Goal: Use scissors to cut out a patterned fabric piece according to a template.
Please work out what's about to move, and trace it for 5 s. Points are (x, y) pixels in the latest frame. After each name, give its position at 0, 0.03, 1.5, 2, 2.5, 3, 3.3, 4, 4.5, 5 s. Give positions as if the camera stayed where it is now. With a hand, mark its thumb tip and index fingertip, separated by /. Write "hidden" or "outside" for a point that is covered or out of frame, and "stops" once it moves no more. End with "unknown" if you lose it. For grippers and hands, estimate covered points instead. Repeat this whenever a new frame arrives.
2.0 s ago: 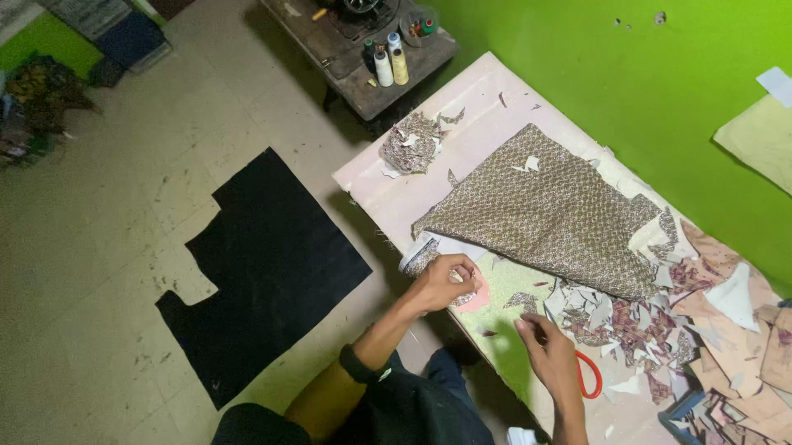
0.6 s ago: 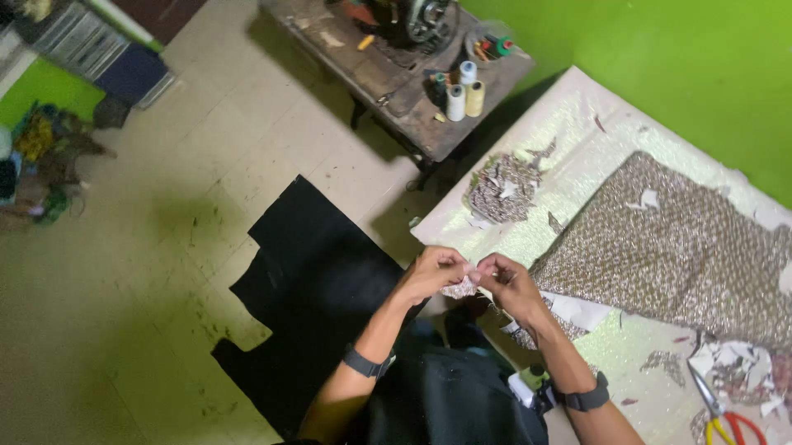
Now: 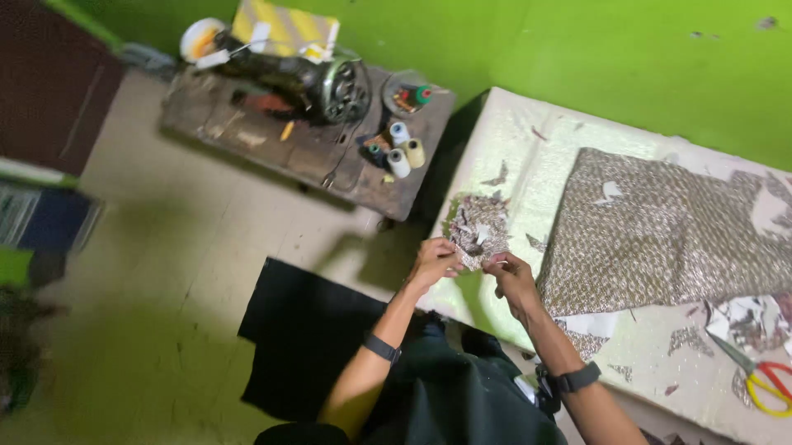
pink paper template: (497, 260) (499, 255) (590, 324) (661, 418) outside outside outside hidden hidden hidden
large brown patterned fabric sheet: (656, 235) (656, 235) (656, 235) (656, 235) (656, 235) (656, 235) (666, 227) (734, 232) (759, 249) (757, 245)
left hand: (459, 256)/(457, 253) (459, 252)/(457, 247) (522, 279)/(520, 277) (608, 348)/(598, 340) (700, 388)/(689, 379) (707, 309)/(691, 300) (697, 268)/(677, 265) (739, 243)/(729, 250) outside/(733, 295) (747, 288)/(744, 287)
right hand: (488, 266)/(489, 265) (487, 260)/(488, 260) (581, 324)/(583, 323) (652, 413)/(653, 409) outside outside outside outside outside outside

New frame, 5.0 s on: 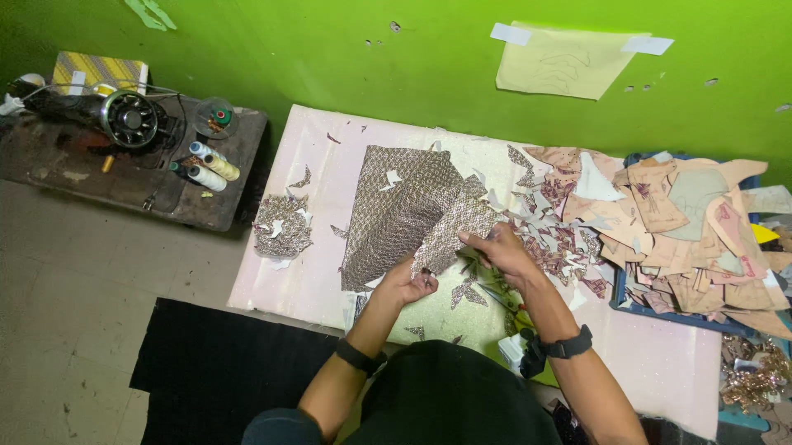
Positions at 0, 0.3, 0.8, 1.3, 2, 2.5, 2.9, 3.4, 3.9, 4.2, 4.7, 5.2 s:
pink paper template: hidden hidden hidden (503, 258) (490, 270) (473, 257) (463, 257) (458, 266) stops
left hand: (429, 250)/(432, 251) (364, 226)/(368, 226) (386, 246)/(422, 237) (436, 244)/(444, 246) (447, 259)/(458, 253) (449, 264)/(453, 253) (448, 273)/(461, 256) (443, 279)/(441, 256) (440, 286)/(442, 257) (437, 286)/(434, 255) (436, 282)/(442, 255) (439, 283)/(445, 251)
right hand: (462, 237)/(473, 241) (478, 228)/(481, 233) (468, 221)/(471, 224) (485, 252)/(501, 266) (487, 247)/(475, 242) (481, 252)/(475, 249) (474, 255)/(474, 252) (468, 261)/(475, 244) (469, 253)/(466, 237) (470, 253)/(471, 239) (468, 254)/(471, 240) (473, 258)/(478, 248)

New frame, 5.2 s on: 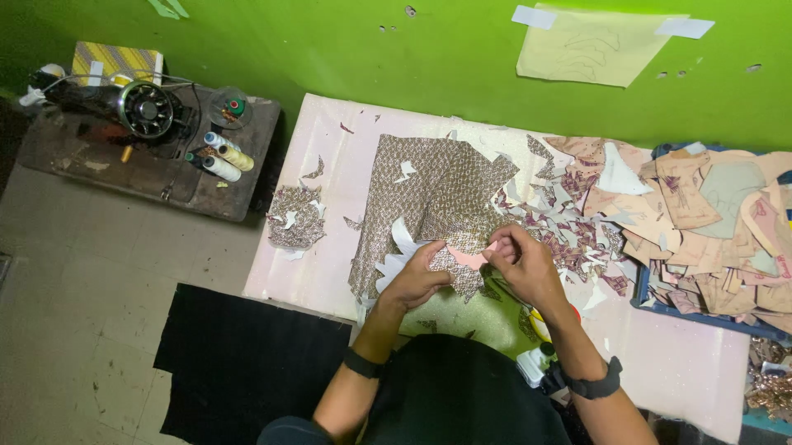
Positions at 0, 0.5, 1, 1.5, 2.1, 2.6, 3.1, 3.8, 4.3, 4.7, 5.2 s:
pink paper template: (473, 258) (473, 253) (483, 263) (492, 237) (588, 216) (566, 255) (600, 249) (523, 255) (483, 277) (472, 287) (471, 283)
large brown patterned fabric sheet: (429, 205) (432, 205) (434, 206) (428, 207) (464, 203) (464, 207) (479, 217) (449, 208) stops
left hand: (453, 276)/(459, 243) (454, 271)/(460, 247) (431, 253)/(417, 233) (464, 267)/(474, 249) (436, 265)/(445, 268) (450, 240)/(479, 250) (458, 246)/(469, 243) (475, 266)/(472, 264) (460, 256)/(470, 258) (459, 251)/(477, 253) (445, 236)/(478, 248)
right hand: (487, 252)/(493, 242) (486, 250)/(491, 239) (494, 252)/(489, 253) (509, 230)/(506, 229) (599, 206)/(601, 203) (581, 244)/(581, 242) (614, 239)/(616, 235) (547, 246)/(545, 239) (493, 261)/(494, 253) (469, 270)/(469, 257) (469, 264)/(470, 253)

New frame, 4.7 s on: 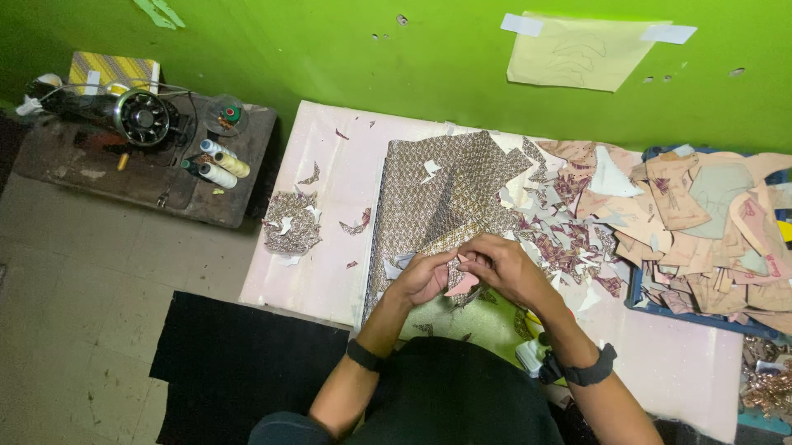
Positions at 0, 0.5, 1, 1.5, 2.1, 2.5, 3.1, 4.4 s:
pink paper template: (464, 283) (463, 279) (471, 248) (464, 241) (456, 243) (453, 257) stops
left hand: (451, 250)/(469, 251) (436, 235)/(469, 246) (435, 234)/(463, 237) (440, 244)/(460, 245) (459, 272)/(462, 235) (454, 249)/(460, 239) (457, 253)/(465, 250) (455, 258)/(460, 253)
right hand: (460, 267)/(460, 254) (460, 261)/(461, 250) (488, 240)/(495, 235) (479, 246)/(479, 242) (465, 258)/(475, 265) (466, 274)/(465, 270) (472, 250)/(472, 241) (495, 280)/(503, 270)

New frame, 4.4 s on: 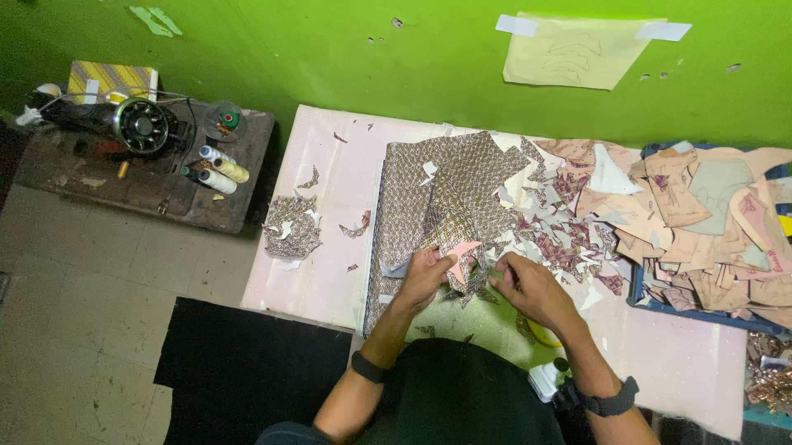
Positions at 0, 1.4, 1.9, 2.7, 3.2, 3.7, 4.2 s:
pink paper template: (458, 256) (450, 259) (457, 238) (468, 254) (474, 255) stops
scissors with red and yellow handles: (531, 320) (545, 326) (527, 351) (529, 342) (540, 343) (537, 343) (543, 342)
left hand: (454, 258)/(460, 253) (444, 260)/(441, 258) (453, 241)/(439, 226) (463, 259)/(455, 246) (471, 262)/(462, 253) (478, 265)/(479, 250) (475, 264)/(473, 246)
right hand: (495, 279)/(503, 269) (532, 333)/(548, 340) (539, 326)/(494, 359) (526, 298)/(469, 332) (529, 300)/(474, 326) (524, 300)/(480, 324) (530, 302)/(482, 325)

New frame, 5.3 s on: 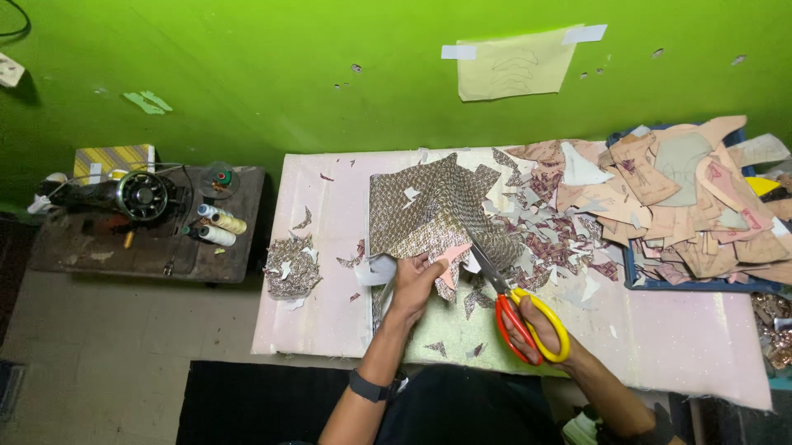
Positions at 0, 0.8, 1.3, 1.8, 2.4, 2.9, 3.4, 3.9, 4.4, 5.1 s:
pink paper template: (449, 260) (446, 281) (446, 292) (450, 286) (455, 294) (455, 302) (457, 304) (459, 307) (464, 300) (441, 309)
large brown patterned fabric sheet: (431, 222) (424, 234) (432, 238) (434, 237) (439, 238) (441, 241) (438, 246) (443, 246) (444, 244) (449, 252)
scissors with red and yellow handles: (511, 299) (519, 313) (516, 324) (532, 319) (523, 322) (519, 329) (515, 327) (517, 328) (520, 318) (541, 282)
left hand: (445, 264)/(441, 245) (441, 283)/(447, 260) (440, 296)/(440, 287) (443, 289)/(447, 275) (445, 295)/(454, 260) (445, 306)/(447, 285) (449, 307)/(453, 284) (452, 310)/(461, 298) (458, 305)/(482, 264) (434, 306)/(435, 284)
right hand: (531, 295)/(511, 328) (553, 316)/(524, 341) (552, 333)/(528, 355) (572, 321)/(530, 335) (566, 327)/(520, 334) (566, 345)/(534, 356) (563, 344)/(524, 353) (549, 345)/(517, 347) (547, 331)/(527, 340) (520, 304)/(533, 300)

